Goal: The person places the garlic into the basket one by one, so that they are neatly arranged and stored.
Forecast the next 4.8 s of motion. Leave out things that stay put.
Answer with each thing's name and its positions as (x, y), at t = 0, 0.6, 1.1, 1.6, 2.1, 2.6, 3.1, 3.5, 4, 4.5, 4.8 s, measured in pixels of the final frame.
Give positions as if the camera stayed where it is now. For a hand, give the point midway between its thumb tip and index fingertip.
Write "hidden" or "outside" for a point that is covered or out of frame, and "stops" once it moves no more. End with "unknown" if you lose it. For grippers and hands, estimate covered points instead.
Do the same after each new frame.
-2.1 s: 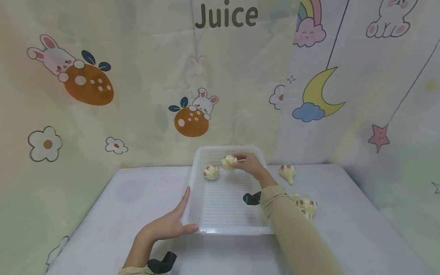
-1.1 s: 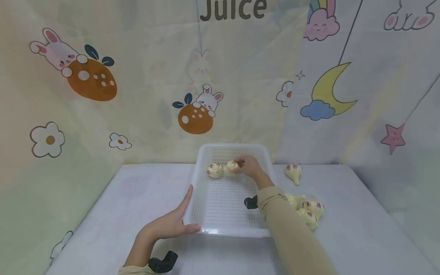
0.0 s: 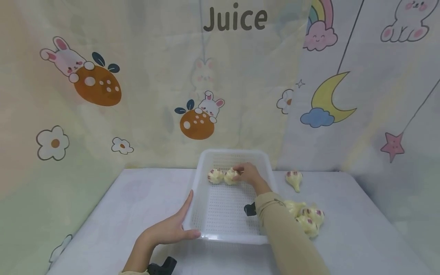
right hand: (235, 175) (235, 176) (237, 174) (243, 166) (273, 171) (301, 180) (309, 184) (316, 191) (318, 199) (321, 206) (319, 209)

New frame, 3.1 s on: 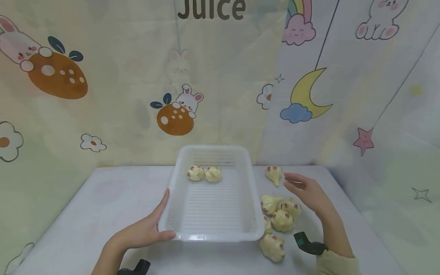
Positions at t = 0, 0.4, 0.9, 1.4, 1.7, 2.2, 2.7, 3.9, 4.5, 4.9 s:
cream garlic bulb with purple spots: (291, 209) (291, 209) (291, 209) (291, 209) (291, 209) (291, 209) (292, 209) (295, 197) (296, 194) (294, 199)
right hand: (287, 179) (294, 186) (296, 193) (298, 200) (296, 202) (299, 199) (294, 201) (305, 190) (299, 194) (293, 200)

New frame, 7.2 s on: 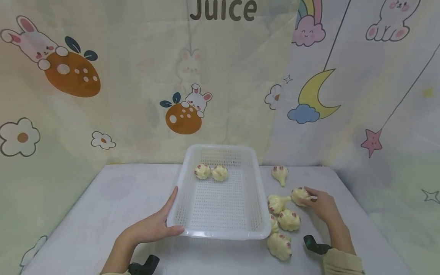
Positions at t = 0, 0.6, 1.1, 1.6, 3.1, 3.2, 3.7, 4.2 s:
cream garlic bulb with purple spots: (300, 196) (300, 195) (299, 193) (300, 188) (266, 184) (264, 184) (256, 186) (250, 185)
right hand: (305, 196) (306, 196) (305, 193) (305, 188) (271, 185) (268, 186) (260, 188) (256, 187)

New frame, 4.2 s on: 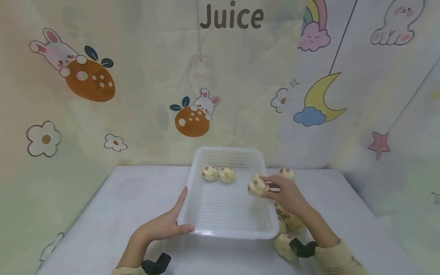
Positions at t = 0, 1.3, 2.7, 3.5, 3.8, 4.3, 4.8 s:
cream garlic bulb with purple spots: (258, 186) (239, 165) (240, 172) stops
right hand: (263, 188) (244, 165) (247, 171) stops

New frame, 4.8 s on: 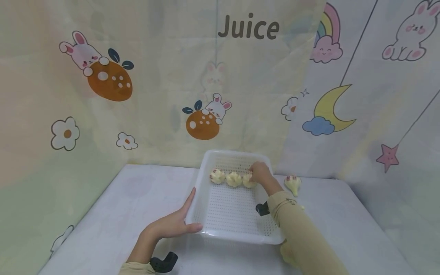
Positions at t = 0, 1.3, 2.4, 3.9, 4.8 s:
right hand: (252, 176) (303, 184) (306, 186) (308, 226) (308, 224)

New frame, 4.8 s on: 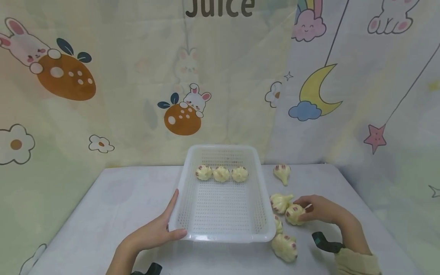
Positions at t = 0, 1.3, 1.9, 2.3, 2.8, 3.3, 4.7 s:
cream garlic bulb with purple spots: (296, 214) (304, 210) (301, 203) (290, 197) (275, 188) (254, 182) (233, 149)
right hand: (299, 214) (307, 213) (303, 206) (293, 198) (279, 189) (260, 186) (236, 153)

